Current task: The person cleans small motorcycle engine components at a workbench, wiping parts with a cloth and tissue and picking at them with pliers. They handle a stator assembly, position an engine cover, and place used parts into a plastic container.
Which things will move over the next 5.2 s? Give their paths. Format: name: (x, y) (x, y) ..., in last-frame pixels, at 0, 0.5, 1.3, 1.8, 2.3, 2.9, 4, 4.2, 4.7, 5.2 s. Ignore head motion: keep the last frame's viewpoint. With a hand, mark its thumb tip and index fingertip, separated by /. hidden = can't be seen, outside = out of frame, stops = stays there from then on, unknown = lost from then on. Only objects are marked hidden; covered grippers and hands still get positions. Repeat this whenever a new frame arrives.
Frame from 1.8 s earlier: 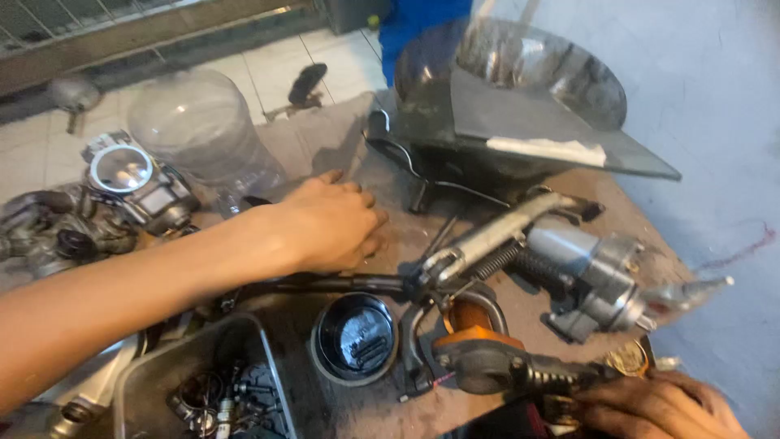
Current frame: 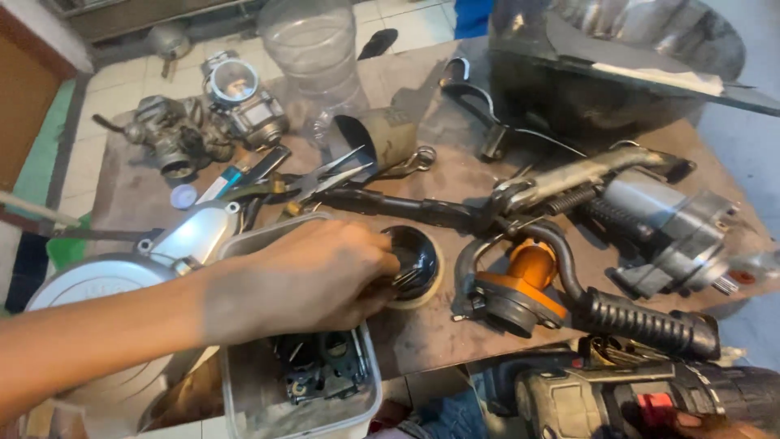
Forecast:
left hand: (382, 292)/(380, 278) (354, 341)/(353, 320) outside outside outside outside outside outside outside outside

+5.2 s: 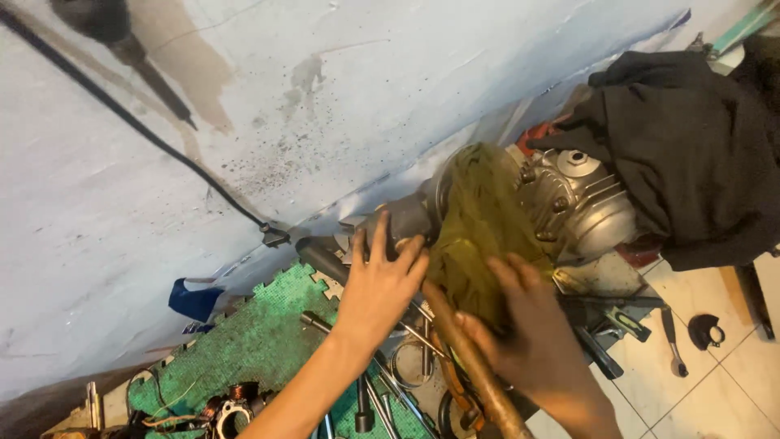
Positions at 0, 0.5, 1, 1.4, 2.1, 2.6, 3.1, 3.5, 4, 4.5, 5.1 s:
rubber mallet with wooden handle: (433, 293) (439, 268) (424, 241) (417, 226) stops
large adjustable wrench: (423, 326) (423, 326) (417, 335) (428, 293) (398, 290) stops
left hand: (405, 277)/(418, 253) (403, 267)/(427, 234) (380, 261)/(391, 219) (319, 334)/(316, 307) outside outside outside outside outside outside outside
right hand: (466, 320)/(493, 259) (574, 296)/(580, 268) (498, 362)/(501, 329) (506, 347)/(503, 323) outside (240, 427)/(232, 412) (225, 433)/(215, 399) outside/(227, 428) outside/(243, 431) outside (251, 402)/(276, 429)

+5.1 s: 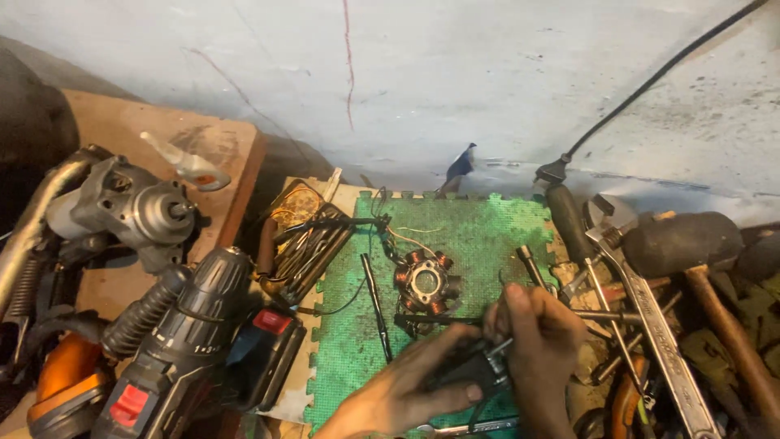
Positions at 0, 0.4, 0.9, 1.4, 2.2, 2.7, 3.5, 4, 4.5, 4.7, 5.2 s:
folding hex key multi-tool: (469, 370) (455, 348) (453, 333) (433, 349) (337, 336) (353, 339) (321, 353) stops
black wire sleeve: (439, 320) (439, 320) (439, 320) (439, 320) (439, 320) (439, 320) (436, 326) (424, 340) (434, 331) (441, 338) (457, 351)
left hand: (473, 399)/(471, 336) (462, 393)/(462, 326) (448, 372)/(443, 304) (416, 379)/(418, 321) (348, 347)/(322, 318) (364, 348)/(334, 311) (393, 340)/(385, 313) (405, 348)/(401, 326) (445, 343)/(450, 325) (451, 348)/(452, 330) (451, 384)/(457, 361)
right hand: (513, 291)/(519, 328) (482, 348)/(494, 314) (452, 364)/(475, 278) (423, 396)/(446, 302) (582, 324)/(591, 307) (491, 326)/(494, 305) (482, 327)/(480, 301) (444, 357)/(443, 339) (459, 357)/(452, 340) (463, 355)/(455, 340) (469, 373)/(469, 350)

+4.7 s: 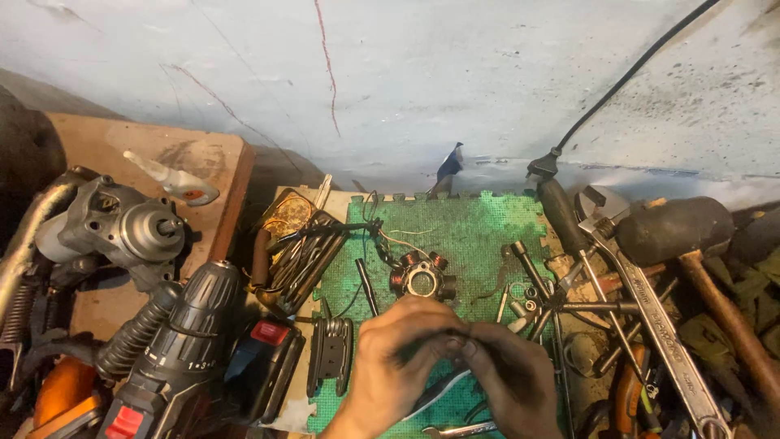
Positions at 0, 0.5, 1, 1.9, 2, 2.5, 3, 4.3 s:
black wire sleeve: (445, 334) (460, 347) (473, 358) (451, 341) (442, 321) (459, 339) hidden (448, 320)
left hand: (453, 343)/(454, 324) (455, 379)/(460, 356) (450, 382)/(445, 364) (446, 384)/(451, 374) (441, 368)/(443, 354) (459, 359)/(457, 344) (417, 377)/(436, 345) (414, 324)/(424, 295)
right hand: (467, 350)/(459, 335) (473, 368)/(472, 345) (508, 349)/(508, 332) (653, 334)/(641, 340) (573, 340)/(578, 321) (487, 344)/(482, 332) (423, 392)/(424, 375) (464, 349)/(460, 336)

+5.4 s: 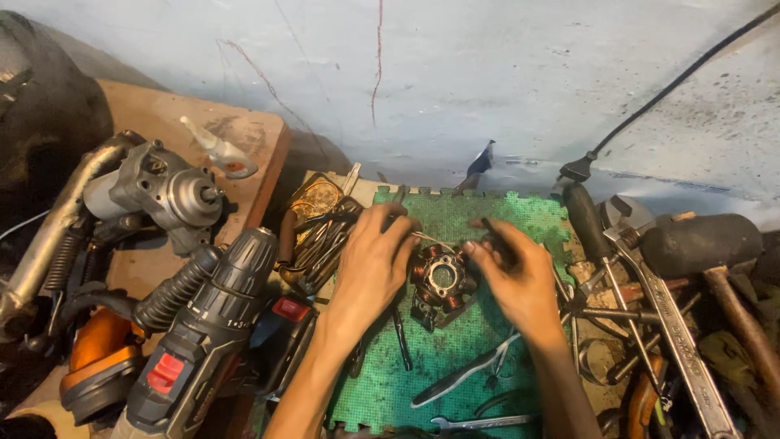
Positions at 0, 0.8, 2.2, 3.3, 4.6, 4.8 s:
black wire sleeve: (494, 234) (456, 282) (510, 284) stops
white piece of paper: hidden hidden (493, 198) (505, 214) (509, 262) (500, 285)
dark blue flap of sheeting: (480, 161) (480, 161) (514, 169) hidden hidden hidden
left hand: (413, 239)/(412, 223) (401, 275)/(401, 256) (477, 194)/(491, 188) (522, 139)/(484, 180) (491, 222)/(495, 219) (493, 248)/(498, 242)
right hand: (469, 247)/(472, 230) (441, 300)/(445, 275) (505, 190)/(516, 188) (499, 243)/(497, 251) (534, 278)/(531, 272) (494, 279)/(494, 257)

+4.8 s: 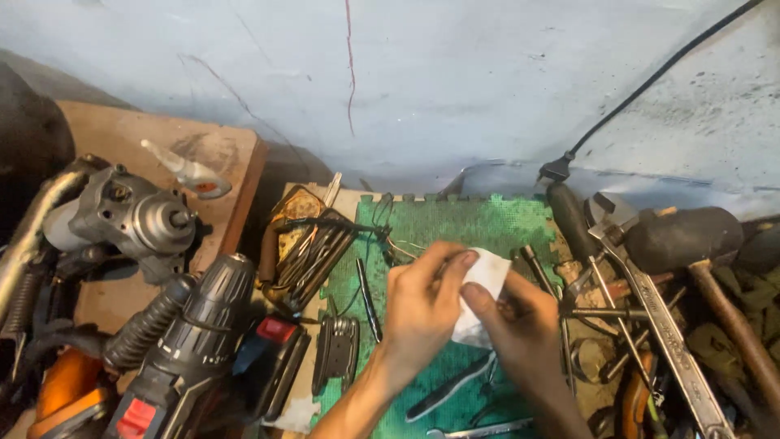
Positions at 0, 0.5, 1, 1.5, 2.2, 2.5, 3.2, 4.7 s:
white piece of paper: (480, 293) (469, 320) (460, 365) (448, 353) (444, 349) (447, 362) (445, 336) (462, 317)
left hand: (469, 256)/(474, 249) (463, 275)/(460, 277) (449, 339)/(446, 328) (440, 356)/(441, 336) (454, 340)/(450, 329) (455, 347)/(453, 338) (443, 324)/(442, 321) (437, 324)/(431, 316)
right hand: (474, 286)/(474, 262) (504, 276)/(503, 253) (493, 326)/(486, 307) (461, 359)/(456, 332) (463, 350)/(469, 333) (469, 356)/(476, 346) (486, 341)/(481, 320) (498, 311)/(499, 301)

